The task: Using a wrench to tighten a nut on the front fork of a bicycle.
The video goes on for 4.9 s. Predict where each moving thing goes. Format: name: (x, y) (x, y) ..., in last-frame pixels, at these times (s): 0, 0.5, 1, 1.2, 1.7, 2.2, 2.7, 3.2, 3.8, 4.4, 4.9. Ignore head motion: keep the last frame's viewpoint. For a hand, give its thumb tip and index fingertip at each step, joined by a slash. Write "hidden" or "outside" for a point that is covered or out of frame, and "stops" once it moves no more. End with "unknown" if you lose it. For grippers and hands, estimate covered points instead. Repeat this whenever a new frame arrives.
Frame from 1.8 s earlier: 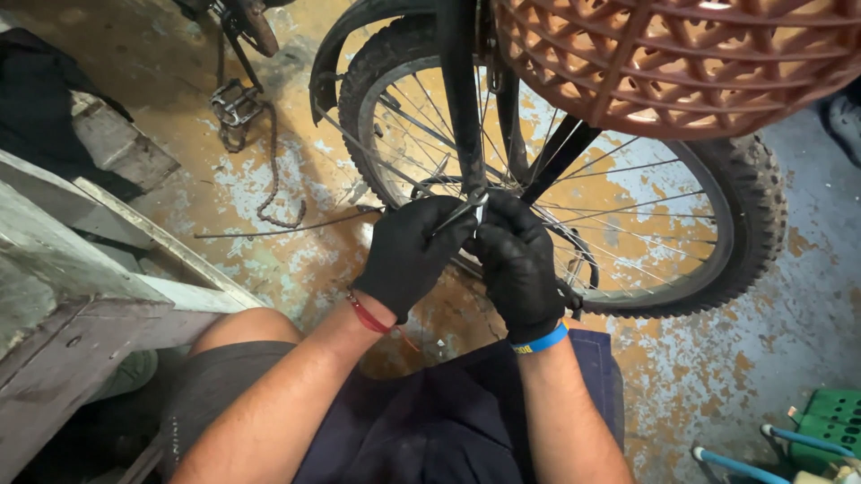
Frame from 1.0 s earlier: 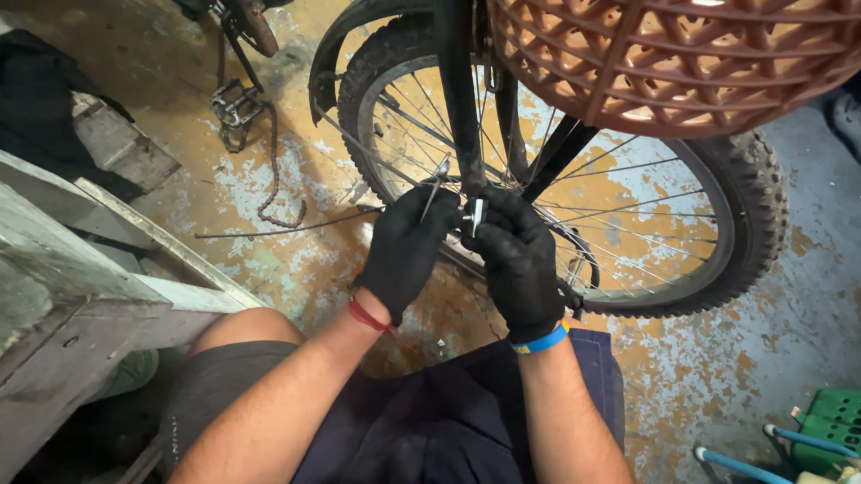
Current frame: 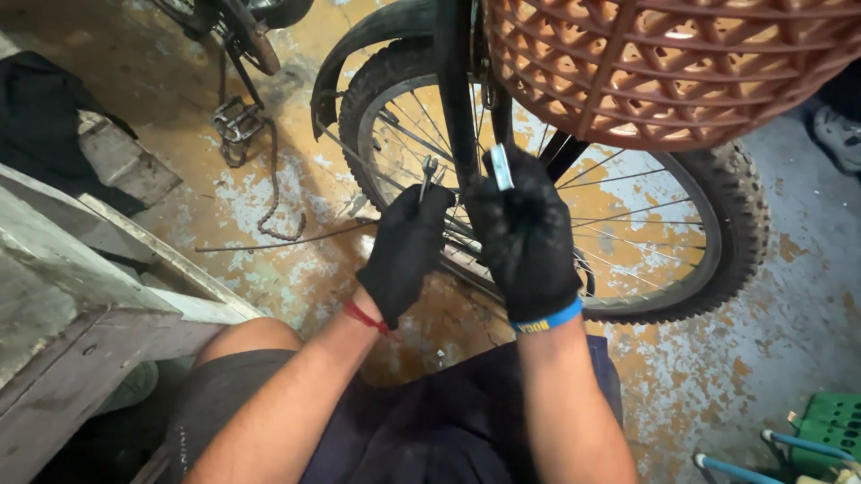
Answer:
small silver combination wrench: (425, 184) (425, 189) (419, 187) (420, 189) (419, 163) (420, 191) (424, 210) (419, 197) (423, 203) (449, 166) (461, 121)
silver and black brake pad: (500, 167) (501, 109) (490, 103) stops
left hand: (447, 193)/(456, 203) (444, 188)/(455, 196) (435, 193)/(432, 219) (439, 194)/(438, 215) (454, 177)/(459, 171) (433, 176)/(441, 171) (435, 179)/(449, 171) (445, 220)/(451, 173) (450, 193)/(463, 183) (459, 171)/(472, 168) (486, 121)/(486, 143)
right hand: (510, 174)/(513, 155) (517, 115)/(514, 110) (467, 112)/(485, 93) (470, 112)/(493, 68) (482, 96)/(478, 60) (466, 121)/(476, 94) (486, 109)/(483, 86) (488, 104)/(480, 86) (492, 97)/(482, 82) (496, 92)/(488, 80) (502, 86)/(499, 77)

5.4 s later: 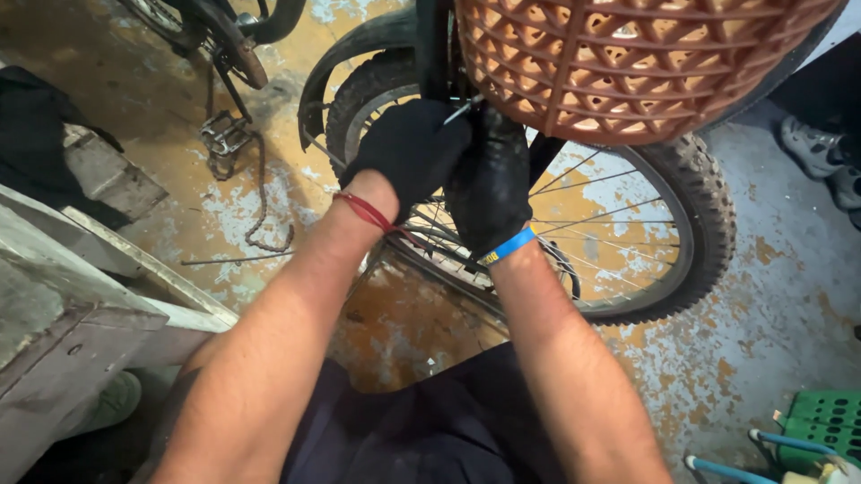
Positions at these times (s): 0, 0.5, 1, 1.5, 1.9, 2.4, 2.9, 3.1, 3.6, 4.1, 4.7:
small silver combination wrench: (455, 116) (473, 116) (475, 117) (452, 114) (451, 116) (438, 117) (439, 127) (428, 145) (407, 182) (401, 171) (451, 113)
left hand: (476, 116)/(466, 137) (482, 124)/(457, 136) (483, 125)/(455, 139) (467, 123)/(444, 121) (465, 125)/(452, 119) (450, 123)/(437, 122) (455, 133)/(441, 134) (434, 160)/(440, 152) (431, 164)/(442, 154) (436, 170)/(439, 149) (470, 112)/(465, 99)
right hand: (490, 90)/(487, 82) (485, 113)/(477, 110) (470, 123)/(459, 131) (477, 107)/(481, 85) (473, 100)/(482, 84) (453, 108)/(459, 83) (447, 110)/(464, 79) (464, 90)/(472, 69) (467, 98)/(472, 77) (466, 97)/(460, 83) (469, 98)/(462, 84)

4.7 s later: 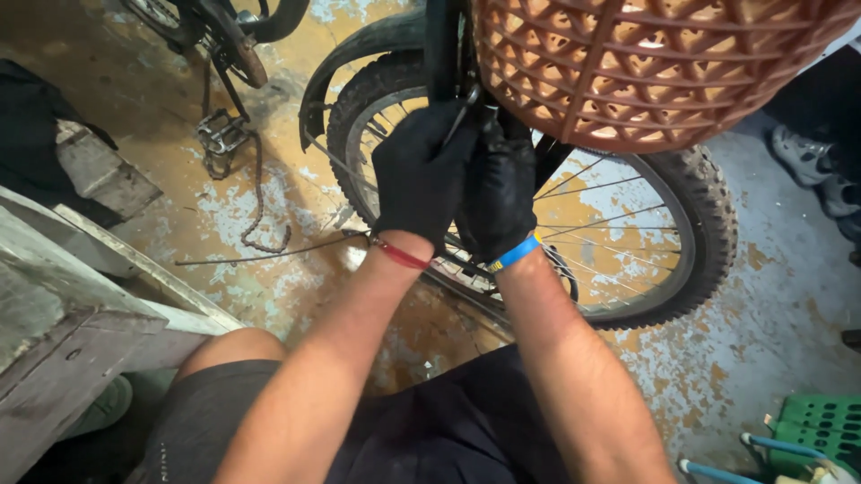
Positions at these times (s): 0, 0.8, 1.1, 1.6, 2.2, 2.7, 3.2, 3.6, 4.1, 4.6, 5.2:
small silver combination wrench: (459, 117) (443, 129) (446, 123) (446, 118) (457, 127) (455, 118) (451, 124) (454, 126) (463, 132) (455, 129) (454, 129)
left hand: (478, 116)/(473, 103) (463, 123)/(464, 111) (461, 116)/(468, 137) (465, 114)/(463, 110) (464, 120)/(466, 117) (459, 108)/(468, 123) (479, 121)/(479, 112) (476, 118)/(476, 109) (473, 127)/(475, 103) (477, 125)/(477, 109) (474, 117)/(474, 121)

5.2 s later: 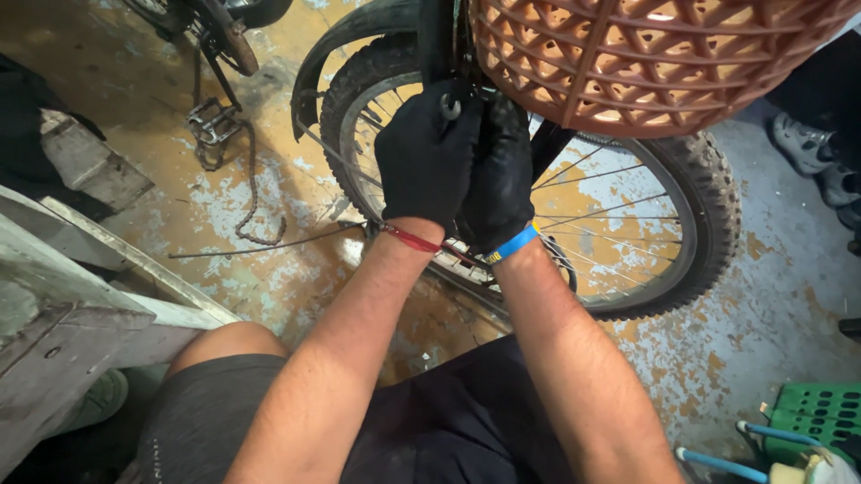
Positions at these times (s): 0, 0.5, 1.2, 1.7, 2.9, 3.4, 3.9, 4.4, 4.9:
left hand: (469, 101)/(468, 106) (470, 106)/(475, 107) (474, 108)/(474, 92) (468, 112)/(470, 100) (476, 108)/(474, 82) (473, 106)/(473, 101) (472, 108)/(471, 91) (475, 105)/(473, 102) (475, 107)/(474, 98)

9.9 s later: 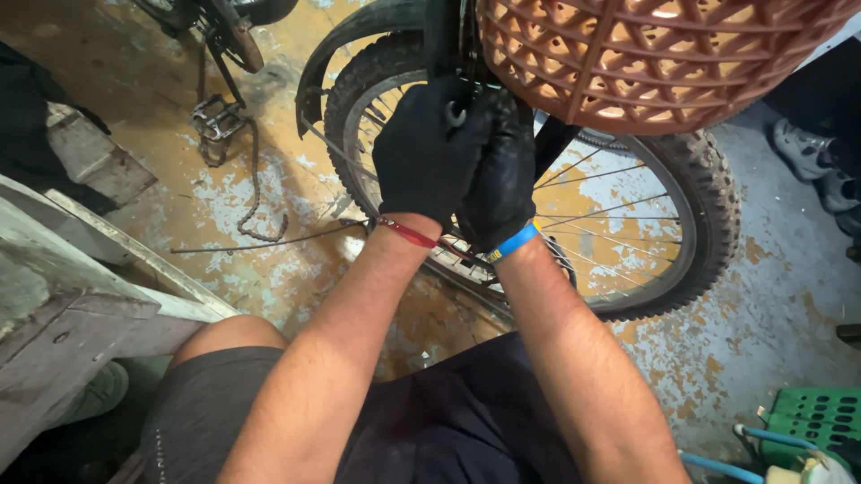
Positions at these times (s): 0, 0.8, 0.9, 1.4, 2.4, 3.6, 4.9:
small silver combination wrench: (453, 120) (439, 143) (445, 140) (445, 155) (457, 122) (466, 128) (425, 170)
left hand: (483, 100)/(472, 96) (466, 129)/(448, 131) (462, 134)/(448, 126) (459, 140)/(444, 133) (477, 103)/(473, 105) (477, 106)/(475, 99) (456, 149)/(477, 169)
right hand: (492, 93)/(479, 91) (490, 89)/(475, 69) (489, 87)/(477, 60) (499, 90)/(473, 68) (498, 93)/(470, 67) (498, 94)/(469, 74) (468, 223)/(465, 200)

